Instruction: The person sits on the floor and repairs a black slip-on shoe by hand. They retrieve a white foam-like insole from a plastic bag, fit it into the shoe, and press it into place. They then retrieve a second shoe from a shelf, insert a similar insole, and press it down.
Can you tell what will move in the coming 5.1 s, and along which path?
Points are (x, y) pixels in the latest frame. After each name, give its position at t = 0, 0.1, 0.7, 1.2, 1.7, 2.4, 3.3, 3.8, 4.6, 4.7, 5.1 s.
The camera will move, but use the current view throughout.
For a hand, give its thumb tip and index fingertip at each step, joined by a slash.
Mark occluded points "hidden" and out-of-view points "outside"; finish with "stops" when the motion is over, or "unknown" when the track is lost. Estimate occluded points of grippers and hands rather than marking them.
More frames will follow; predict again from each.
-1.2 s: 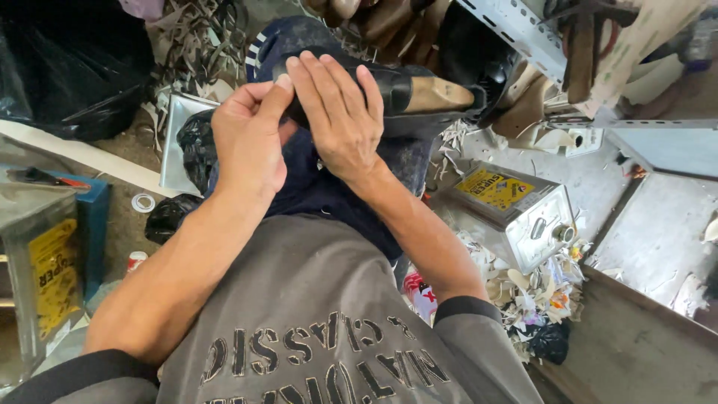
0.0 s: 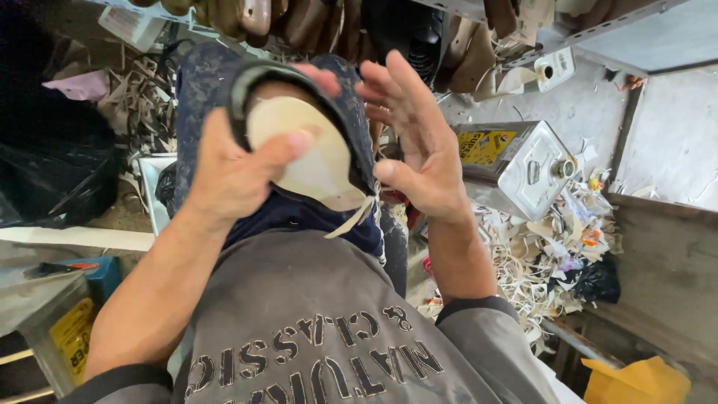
black slip-on shoe on a last with white insole: (301, 137) (243, 111) (101, 109) (144, 145) (138, 131) (156, 65) (139, 77) (213, 128) (242, 155) (241, 154) (236, 142)
black-handled lasting pliers: hidden hidden hidden hidden hidden outside outside (342, 195) (369, 228) (370, 231) (354, 220)
thin white scrap strip: (351, 219) (343, 196) hidden hidden hidden hidden hidden hidden hidden hidden hidden
left hand: (313, 134)/(312, 80) (242, 103)/(226, 36) (3, 93)/outside (51, 159)/outside (121, 139)/(87, 68) (149, 43)/(108, 2) (159, 78)/(119, 15) (261, 160)/(255, 116) (269, 201)/(303, 157) (274, 195)/(304, 157) (276, 176)/(279, 134)
right hand: (376, 162)/(383, 72) (365, 171)/(376, 101) (406, 129)/(442, 84) (299, 163)/(302, 113) (345, 104)/(354, 58) outside (506, 22)/outside (347, 234)/(321, 212) (377, 265)/(375, 267) (379, 265)/(386, 283) (352, 258)/(336, 254)

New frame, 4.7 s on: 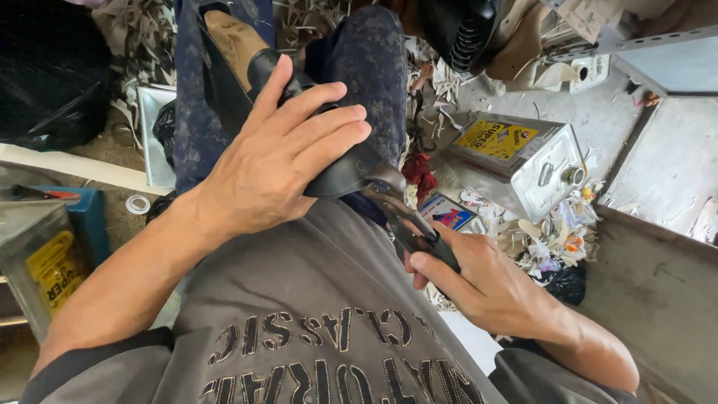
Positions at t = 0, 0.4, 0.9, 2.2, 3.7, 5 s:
black slip-on shoe on a last with white insole: (284, 108) (289, 93) (248, 15) outside (205, 16) (256, 107)
black-handled lasting pliers: (404, 215) (389, 201) (339, 121) (337, 73) (332, 120) hidden
left hand: (308, 159)/(360, 124) (324, 140)/(344, 93) (271, 69)/outside (263, 1)/outside (248, 51)/outside (333, 203)/(263, 150)
right hand: (415, 254)/(415, 273) (388, 244)/(365, 235) (343, 166)/(350, 126) (342, 113)/(342, 77) (325, 140)/(315, 119) (410, 125)/(410, 95)

